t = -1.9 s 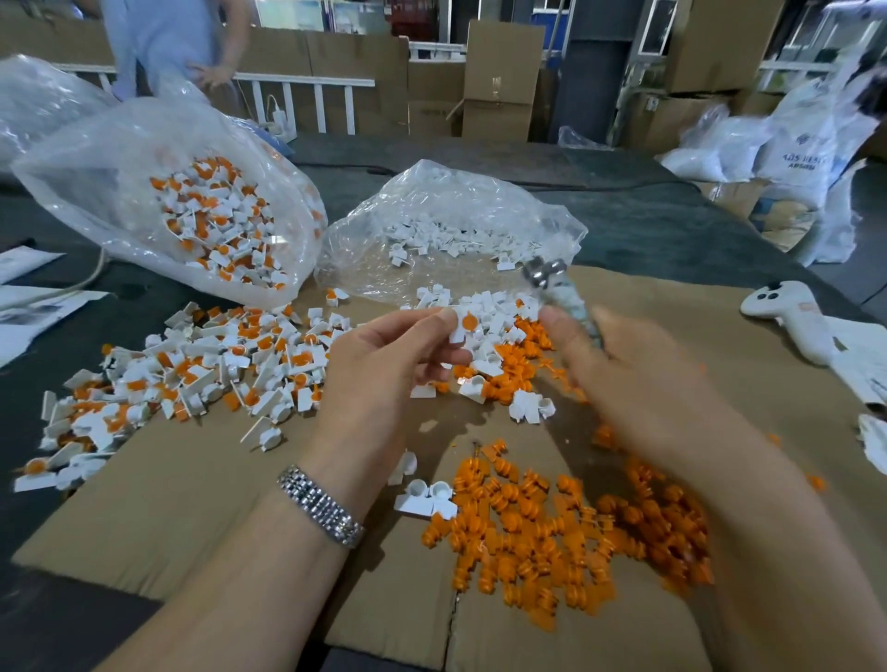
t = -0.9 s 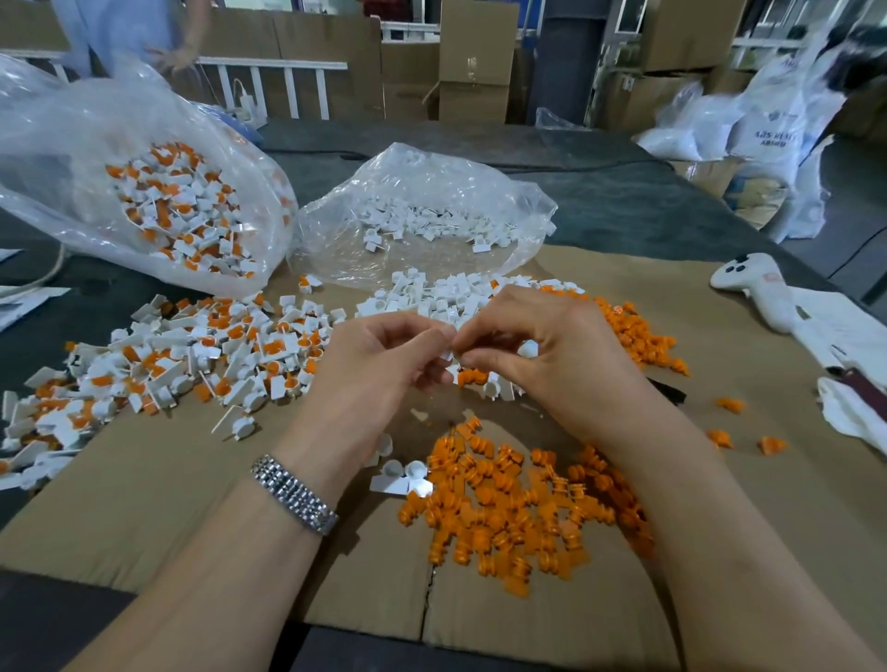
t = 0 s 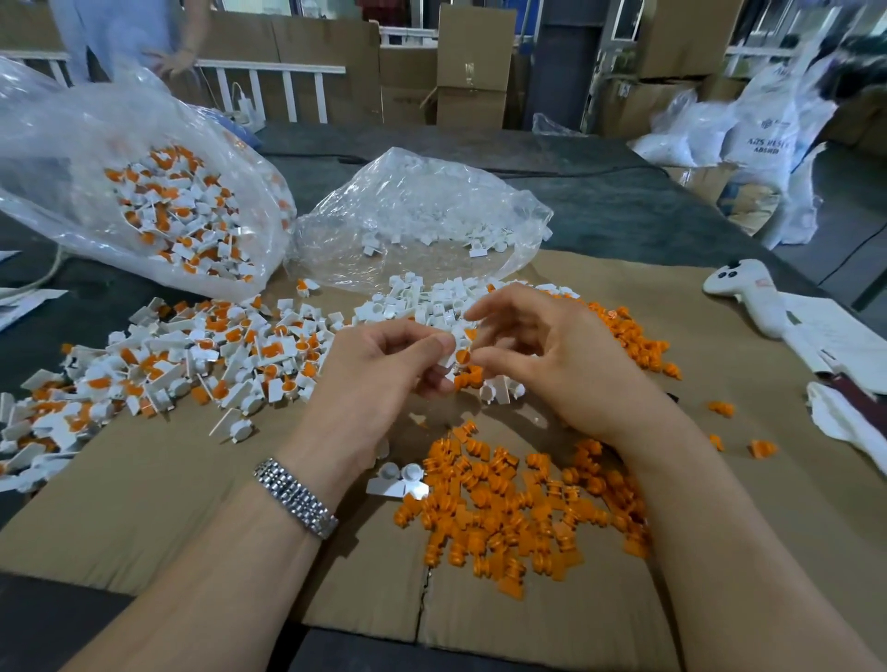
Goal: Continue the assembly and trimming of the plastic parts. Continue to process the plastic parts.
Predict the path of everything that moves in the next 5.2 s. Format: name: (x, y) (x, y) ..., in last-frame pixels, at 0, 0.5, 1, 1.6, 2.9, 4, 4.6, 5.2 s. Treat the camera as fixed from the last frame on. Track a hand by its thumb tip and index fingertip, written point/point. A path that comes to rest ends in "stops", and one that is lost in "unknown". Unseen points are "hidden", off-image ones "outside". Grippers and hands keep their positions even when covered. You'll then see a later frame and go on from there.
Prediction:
cutting pliers with taped handle: (658, 382) (658, 382) (658, 382) (658, 382) (658, 382) (658, 382) (658, 382) (552, 368)
white and orange plastic part: (453, 356) (446, 372) (437, 387) hidden hidden hidden hidden hidden
white and orange plastic part: hidden hidden hidden (447, 371) (463, 372) (462, 338) (460, 336) (446, 323)
left hand: (450, 339)/(456, 351) (449, 347)/(458, 357) (442, 355)/(446, 379) (448, 368)/(451, 348) (457, 364)/(461, 348) (457, 342)/(459, 328) (456, 352)/(451, 348) (449, 329)/(437, 319)
right hand: (475, 358)/(469, 324) (507, 375)/(501, 375) (542, 412)/(527, 412) (535, 406)/(526, 401) (472, 364)/(466, 350) (474, 345)/(469, 314) (470, 351)/(460, 322) (536, 394)/(571, 370)

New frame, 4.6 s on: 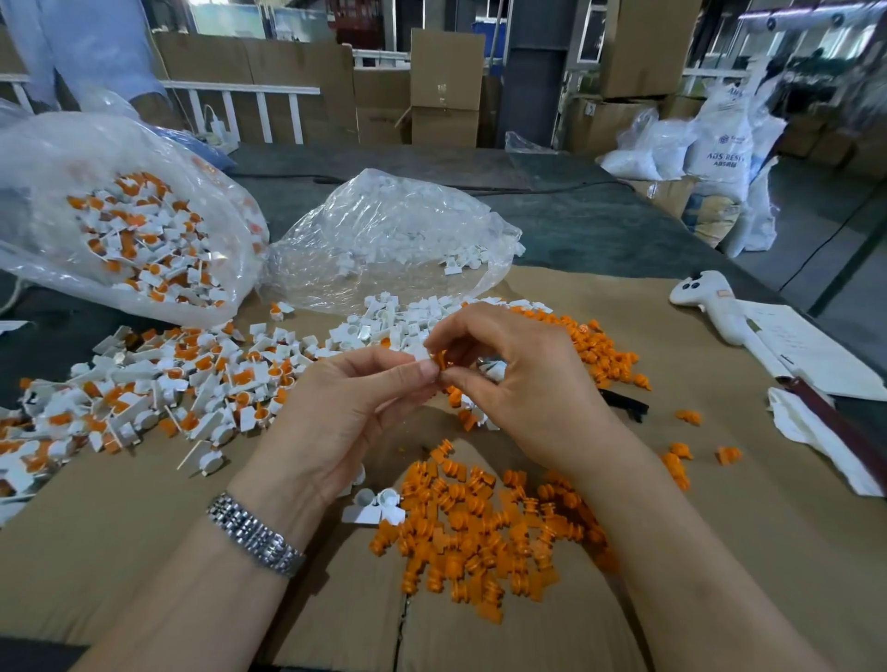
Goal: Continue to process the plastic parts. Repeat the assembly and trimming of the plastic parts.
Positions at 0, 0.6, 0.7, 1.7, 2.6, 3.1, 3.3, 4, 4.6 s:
cutting pliers with taped handle: (614, 399) (525, 385) (525, 385) (451, 358) (443, 359) (533, 361) (523, 367) (639, 386) (639, 386)
white and orange plastic part: (432, 359) (417, 347) (415, 345) (386, 321) (385, 323) (325, 343) hidden hidden hidden
left hand: (429, 375)/(424, 371) (420, 354)/(409, 343) (419, 349)/(408, 342) (392, 325)/(381, 325) (380, 323)/(385, 327) (318, 331)/(318, 332) (310, 351)/(305, 327) (400, 384)/(398, 373) (422, 390)/(440, 379)
right hand: (443, 373)/(431, 345) (512, 411)/(546, 386) (518, 402)/(546, 387) (432, 376)/(447, 407) (427, 368)/(463, 407) (510, 370)/(551, 351) (498, 379)/(539, 353) (453, 407)/(447, 401) (471, 374)/(472, 378)

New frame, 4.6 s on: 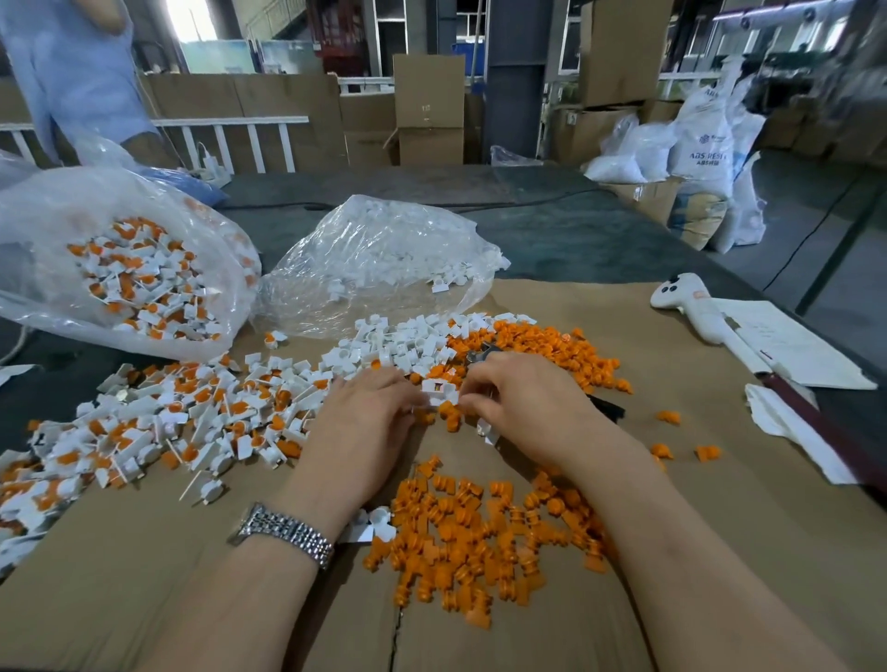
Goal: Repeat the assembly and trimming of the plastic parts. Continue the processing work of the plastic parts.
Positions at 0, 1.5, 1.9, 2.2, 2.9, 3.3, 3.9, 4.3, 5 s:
cutting pliers with taped handle: (599, 405) (599, 405) (599, 405) (599, 405) (599, 405) (599, 405) (501, 389) (503, 379) (436, 376)
white and orange plastic part: (427, 399) (423, 373) (421, 371) (418, 370) (417, 374) (415, 383) (403, 377) (398, 374) (377, 350)
left hand: (410, 408)/(426, 397) (414, 380)/(418, 358) (417, 383)/(423, 359) (414, 380)/(420, 351) (418, 387)/(410, 382) (420, 394)/(409, 389) (409, 377)/(403, 371) (404, 373)/(396, 367) (380, 355)/(376, 353)
right hand: (455, 391)/(457, 394) (434, 371)/(437, 375) (430, 369)/(433, 366) (433, 378)/(420, 353) (427, 386)/(418, 358) (427, 391)/(416, 364) (495, 406)/(531, 389) (504, 398)/(534, 393) (441, 395)/(453, 419)

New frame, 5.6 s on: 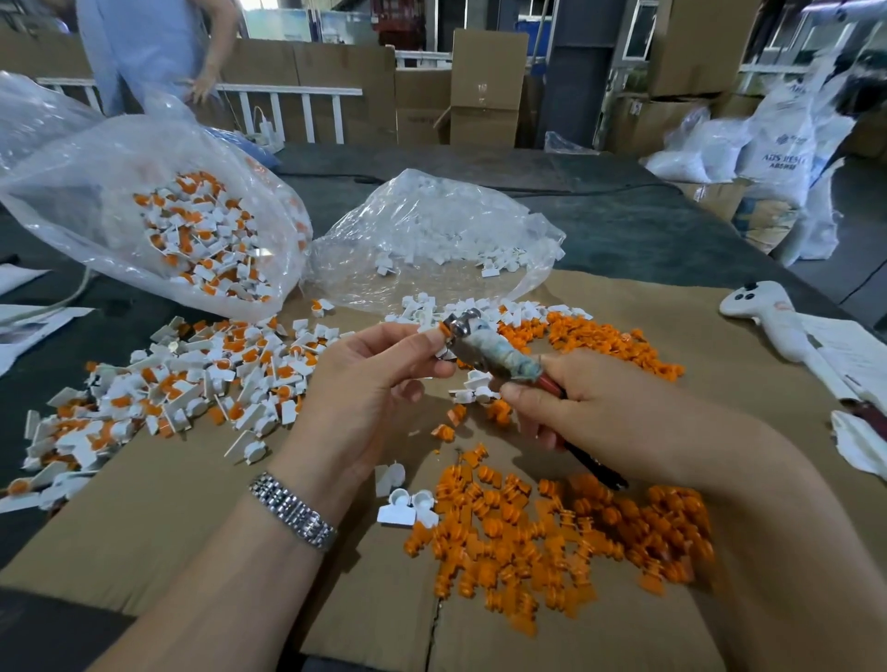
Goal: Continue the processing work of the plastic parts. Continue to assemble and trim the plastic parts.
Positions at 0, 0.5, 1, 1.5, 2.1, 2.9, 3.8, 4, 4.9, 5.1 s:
cutting pliers with taped handle: (529, 370) (512, 371) (585, 360) (581, 376) (683, 395) (683, 395) (683, 395) (683, 395) (573, 365) (574, 381)
white and orange plastic part: hidden hidden hidden (463, 389) (475, 365) (484, 363) (473, 349) stops
left hand: (445, 336)/(438, 335) (440, 336)/(435, 334) (443, 363)/(446, 351) (468, 384)/(461, 389) (463, 364)/(461, 348) (477, 375)/(489, 346) (470, 352)/(471, 341) (469, 358)/(468, 348) (469, 352)/(464, 346) (468, 348)/(463, 345)
right hand: (494, 385)/(520, 424) (482, 383)/(519, 413) (550, 367)/(587, 353) (541, 386)/(586, 361) (497, 406)/(493, 404) (496, 360)/(494, 357) (486, 361)/(478, 334) (483, 364)/(478, 333) (542, 366)/(572, 339) (553, 398)/(587, 366)

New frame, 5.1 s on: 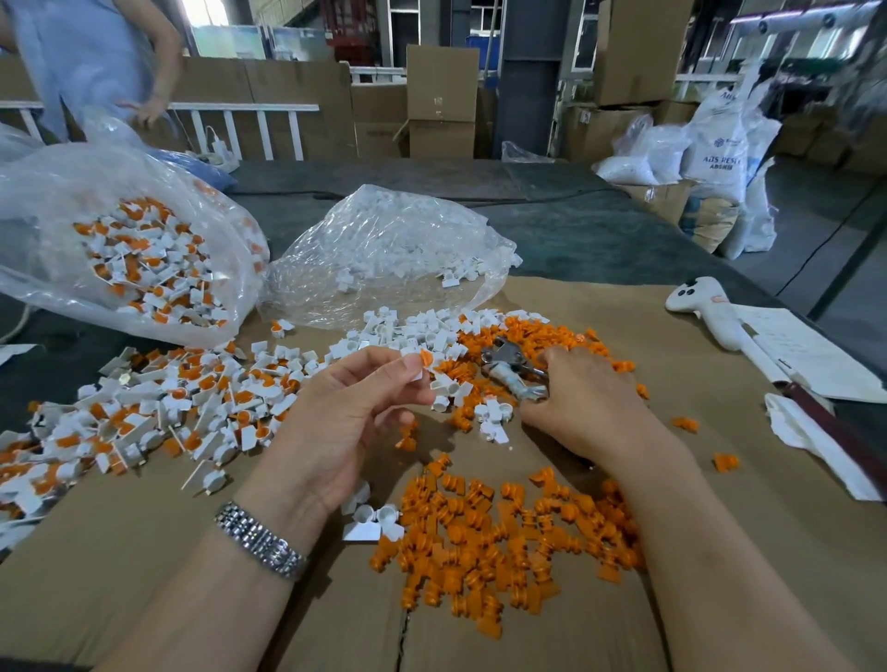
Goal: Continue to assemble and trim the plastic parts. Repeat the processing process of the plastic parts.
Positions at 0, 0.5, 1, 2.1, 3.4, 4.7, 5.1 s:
cutting pliers with taped handle: (528, 385) (491, 356) (455, 373) (529, 351) (616, 400) stops
white and orange plastic part: (420, 360) (396, 339) (387, 339) (328, 353) hidden hidden hidden
left hand: (421, 361)/(417, 358) (392, 338)/(389, 341) (388, 339)/(384, 345) (318, 338)/(315, 350) (422, 382)/(427, 386) (411, 392)/(418, 357) (446, 397)/(444, 389)
right hand: (513, 402)/(544, 368) (477, 372)/(502, 400) (439, 387)/(474, 415) (508, 358)/(542, 358) (451, 398)/(464, 395) (486, 353)/(485, 358) (477, 358)/(478, 364)

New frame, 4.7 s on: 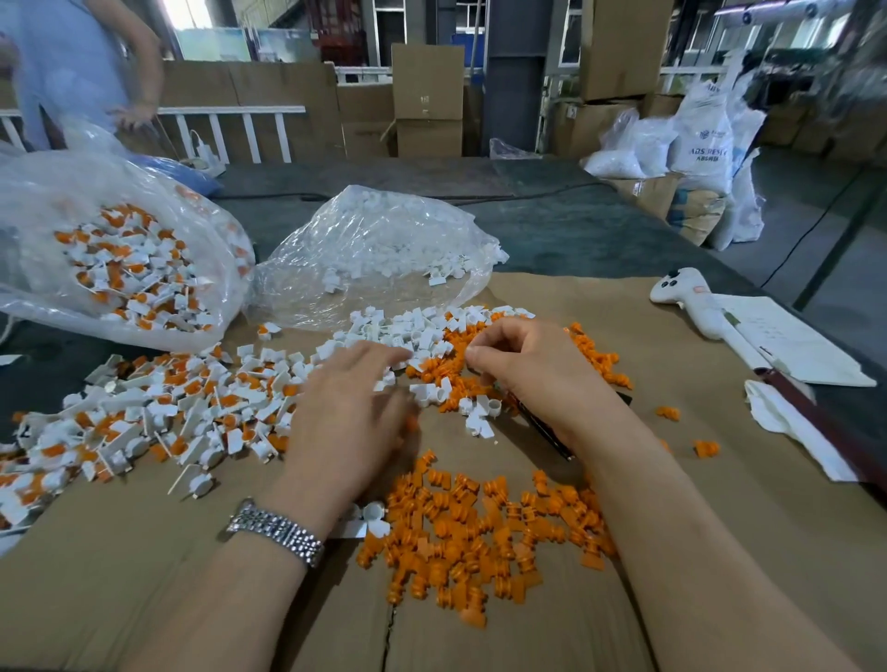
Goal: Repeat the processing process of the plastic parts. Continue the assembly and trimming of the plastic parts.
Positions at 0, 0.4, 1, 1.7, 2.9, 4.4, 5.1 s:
cutting pliers with taped handle: (534, 413) (534, 413) (534, 413) (534, 413) (534, 413) (512, 352) (447, 368)
white and orange plastic part: hidden (431, 397) (430, 380) (422, 368) (408, 358) (388, 350) (372, 336)
left hand: (397, 389)/(403, 354) (431, 393)/(429, 386) (444, 398)/(428, 352) (440, 386)/(412, 375) (400, 362)/(407, 354) (393, 351)/(398, 352) (371, 337)/(373, 343)
right hand: (469, 348)/(468, 353) (460, 354)/(462, 359) (436, 377)/(439, 381) (434, 371)/(444, 376) (418, 366)/(414, 342) (504, 358)/(519, 374) (422, 381)/(454, 410)

